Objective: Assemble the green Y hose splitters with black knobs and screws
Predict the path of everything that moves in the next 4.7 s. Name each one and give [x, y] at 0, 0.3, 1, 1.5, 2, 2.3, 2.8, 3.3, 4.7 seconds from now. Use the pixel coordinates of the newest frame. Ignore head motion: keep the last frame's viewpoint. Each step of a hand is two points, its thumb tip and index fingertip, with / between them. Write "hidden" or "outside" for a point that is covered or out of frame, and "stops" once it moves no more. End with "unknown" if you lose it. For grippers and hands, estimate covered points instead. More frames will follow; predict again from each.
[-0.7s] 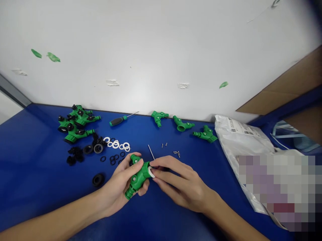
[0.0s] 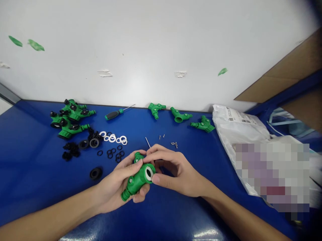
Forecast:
green Y hose splitter: [138, 179] [140, 184] [139, 182] [137, 183] [138, 187] [138, 187] [139, 183] [139, 172] [138, 198]
white washer: [149, 174] [153, 181] [151, 181] [149, 181] hidden hidden hidden hidden hidden
black threaded adapter ring: [96, 173] [96, 173] [96, 173] [96, 173] [96, 173] [96, 173] [96, 173] [96, 173] [91, 178]
left hand: [146, 158]/[147, 155] [150, 165]/[150, 161] [149, 164]/[148, 155] [148, 164]/[146, 156] [150, 171]/[147, 165] [149, 171]/[145, 159] [147, 172]/[143, 159] [156, 181]/[141, 153] [156, 189]/[153, 199]
right hand: [151, 178]/[142, 164] [150, 187]/[150, 176] [145, 183]/[152, 177] [148, 183]/[151, 175] [143, 191]/[142, 180] [145, 191]/[147, 181] [144, 192]/[152, 178] [142, 181]/[150, 170] [97, 177]/[93, 181]

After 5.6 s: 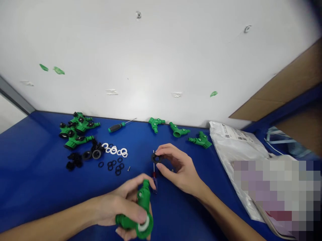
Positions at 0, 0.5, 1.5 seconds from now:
green Y hose splitter: [140, 213] [138, 219] [136, 195]
white washer: [143, 224] [143, 213] [142, 196]
black knob: hidden [89, 174] [93, 169]
left hand: [149, 217]/[155, 190] outside/[157, 206] [145, 179]/[147, 171]
right hand: [158, 162]/[155, 156] [85, 184]/[81, 173] [159, 176]/[148, 169]

